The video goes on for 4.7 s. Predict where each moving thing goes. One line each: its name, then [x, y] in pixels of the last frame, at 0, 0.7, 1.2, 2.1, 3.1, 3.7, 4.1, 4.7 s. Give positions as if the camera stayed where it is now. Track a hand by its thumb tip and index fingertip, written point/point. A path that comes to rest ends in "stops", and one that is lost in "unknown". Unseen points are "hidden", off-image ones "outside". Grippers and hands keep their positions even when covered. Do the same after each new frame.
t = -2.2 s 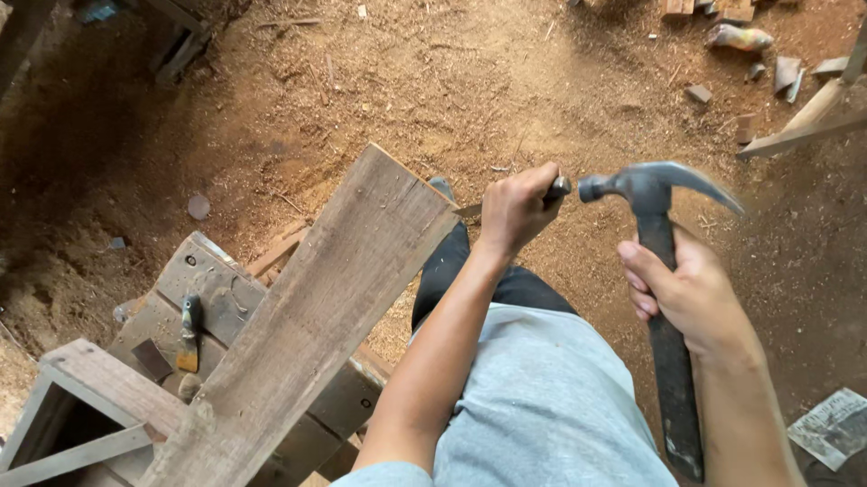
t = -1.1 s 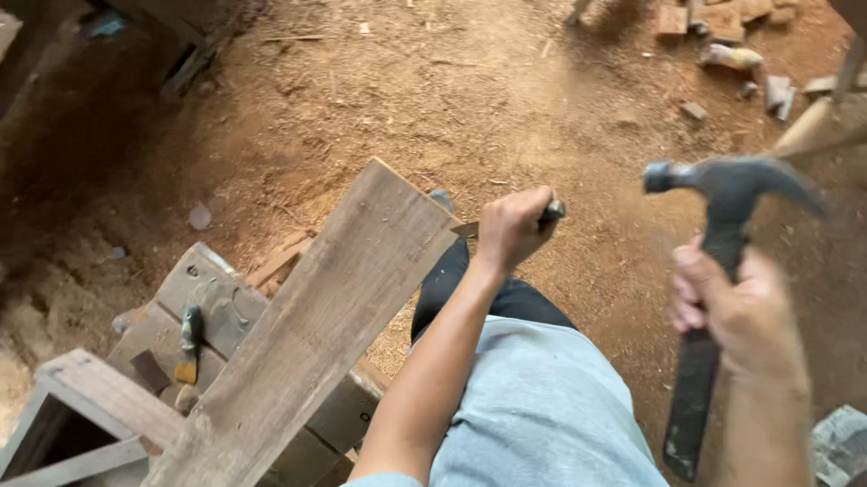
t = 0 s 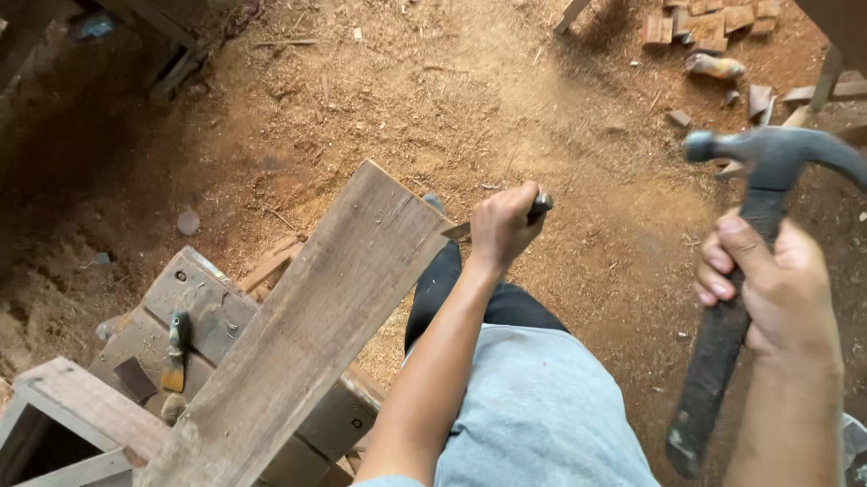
claw hammer with black handle: [742, 271] [654, 296] [676, 294] [638, 306] [695, 298] [683, 301] [669, 300] [657, 295]
right hand: [712, 219]/[712, 233] [630, 273]/[632, 279] [633, 266]/[635, 274] [610, 269]/[618, 280] [653, 258]/[659, 269] [651, 266]/[655, 269] [620, 262]/[626, 271] [622, 273]/[630, 282]

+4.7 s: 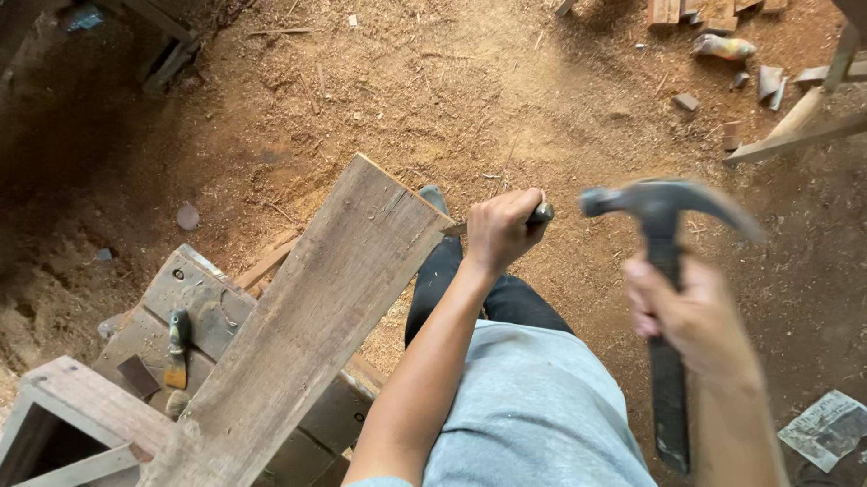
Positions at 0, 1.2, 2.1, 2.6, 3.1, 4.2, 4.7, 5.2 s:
claw hammer with black handle: [664, 298] [656, 306] [660, 316] [620, 311] [639, 316] [621, 313] [617, 316] [607, 328]
right hand: [628, 275]/[636, 284] [614, 270]/[620, 277] [620, 279]/[626, 291] [591, 279]/[599, 289] [600, 267]/[612, 276] [593, 279]/[605, 292] [581, 279]/[595, 295] [572, 298]/[575, 291]

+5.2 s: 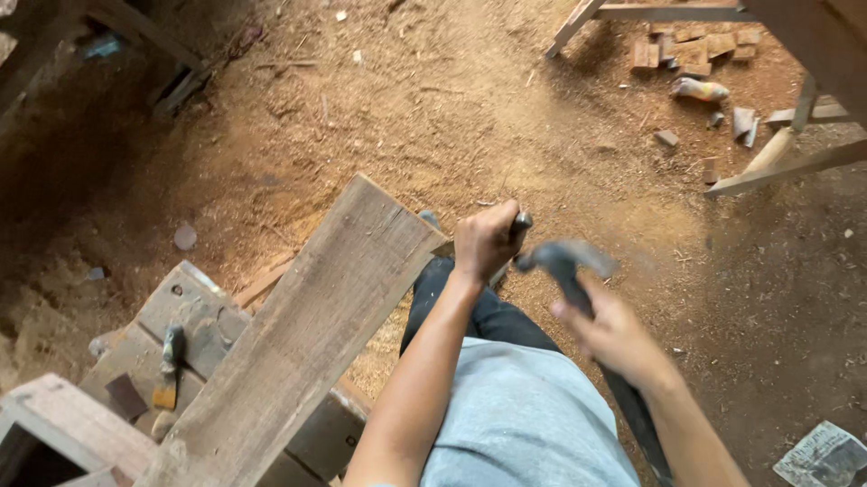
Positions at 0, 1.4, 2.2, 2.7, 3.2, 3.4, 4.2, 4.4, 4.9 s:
claw hammer with black handle: [597, 341] [624, 318] [598, 336] [617, 318] [622, 359] [597, 337] [639, 285] [617, 302] [590, 319]
left hand: [528, 215]/[516, 222] [522, 219]/[518, 216] [521, 222]/[515, 218] [514, 226]/[508, 216] [516, 232]/[508, 227] [522, 236]/[512, 235] [509, 229]/[508, 223] [510, 226]/[504, 225] [511, 221]/[503, 223]
right hand: [564, 311]/[566, 305] [582, 279]/[589, 291] [577, 284]/[577, 308] [596, 257]/[592, 284] [618, 313]/[619, 335] [571, 301]/[576, 318] [612, 253]/[605, 273] [594, 261]/[600, 281] [575, 269]/[580, 293]

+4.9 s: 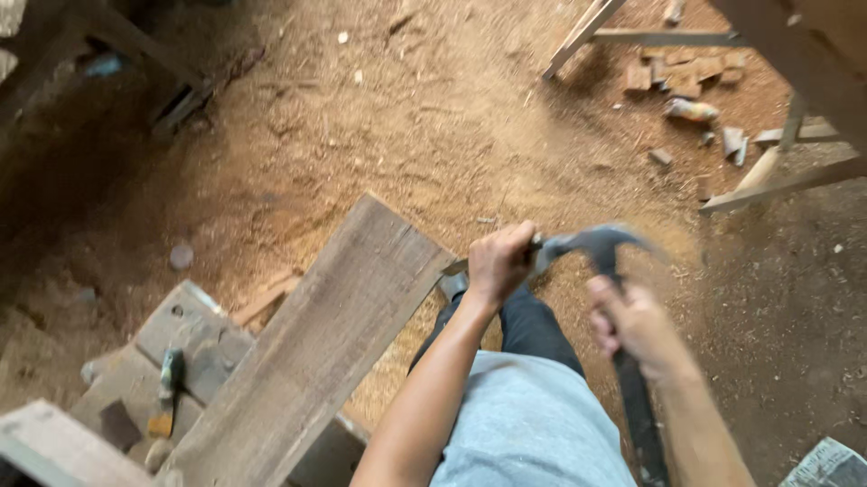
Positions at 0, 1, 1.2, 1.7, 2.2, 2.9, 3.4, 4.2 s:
claw hammer with black handle: [620, 335] [694, 319] [609, 335] [674, 332] [653, 318] [632, 322] [622, 320] [661, 336]
left hand: [534, 239]/[526, 241] [526, 238]/[518, 242] [522, 241]/[509, 243] [527, 241]/[519, 242] [526, 228]/[518, 232] [532, 225]/[525, 232] [541, 236]/[530, 239] [538, 242]/[534, 238]
right hand: [603, 286]/[607, 310] [673, 276]/[671, 292] [569, 301]/[589, 313] [637, 304]/[644, 308] [620, 274]/[626, 291] [597, 302]/[605, 319] [598, 290]/[602, 305] [652, 299]/[643, 315]

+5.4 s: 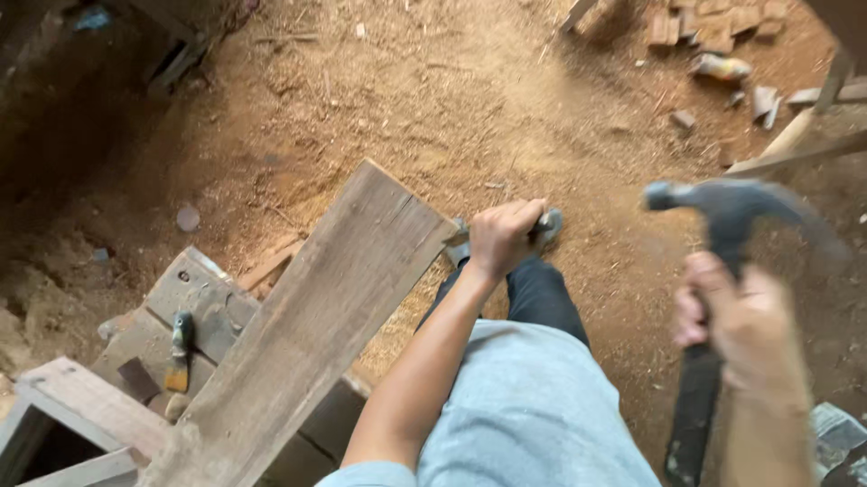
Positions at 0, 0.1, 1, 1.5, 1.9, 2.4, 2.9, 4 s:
claw hammer with black handle: [713, 308] [723, 303] [646, 328] [646, 340] [658, 336] [641, 316] [657, 322] [611, 340]
chisel with dark handle: [500, 233] [494, 238] [493, 245] [495, 243] [496, 241] [494, 239] [489, 247] [470, 259]
left hand: [537, 225]/[536, 215] [541, 222]/[537, 216] [541, 220]/[524, 235] [538, 224]/[523, 236] [541, 227]/[525, 236] [538, 216]/[521, 230] [532, 237]/[522, 238] [514, 244]/[506, 245]
right hand: [683, 261]/[679, 285] [714, 266]/[706, 289] [640, 286]/[627, 305] [619, 297]/[612, 316] [643, 307]/[627, 324] [605, 280]/[604, 304] [642, 285]/[639, 303] [578, 296]/[578, 313]

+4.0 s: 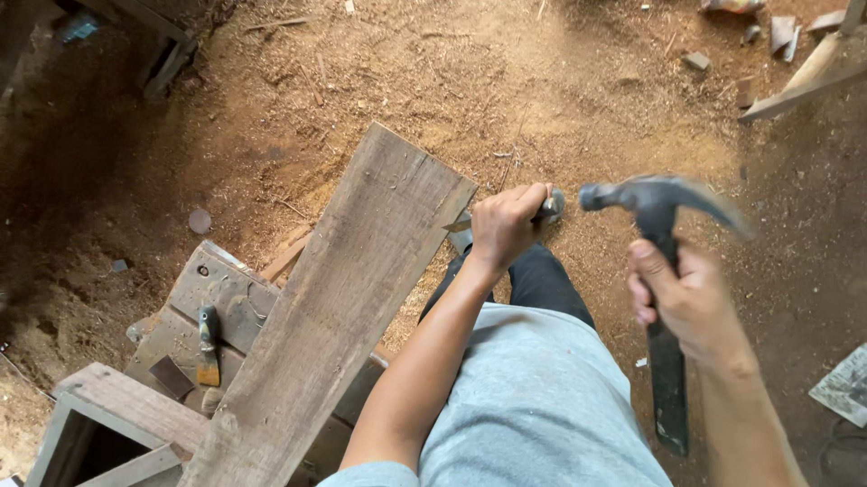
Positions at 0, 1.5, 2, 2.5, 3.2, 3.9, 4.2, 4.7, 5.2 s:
claw hammer with black handle: [661, 291] [656, 330] [659, 316] [640, 318] [633, 315] [636, 321] [644, 318] [647, 321] [694, 309]
chisel with dark handle: [504, 216] [494, 231] [495, 224] [506, 223] [501, 221] [510, 216] [508, 220] [506, 226] [500, 220]
left hand: [551, 198]/[543, 200] [537, 203]/[528, 211] [541, 208]/[528, 214] [556, 196]/[538, 211] [544, 204]/[542, 193] [562, 202]/[554, 198] [557, 205]/[555, 194] [551, 210]/[552, 193] [546, 218]/[547, 200]
right hand: [624, 247]/[624, 265] [616, 279]/[622, 302] [618, 276]/[620, 296] [612, 275]/[617, 297] [605, 261]/[613, 282] [604, 283]/[615, 303] [615, 274]/[618, 291] [619, 276]/[625, 295] [661, 272]/[663, 287]

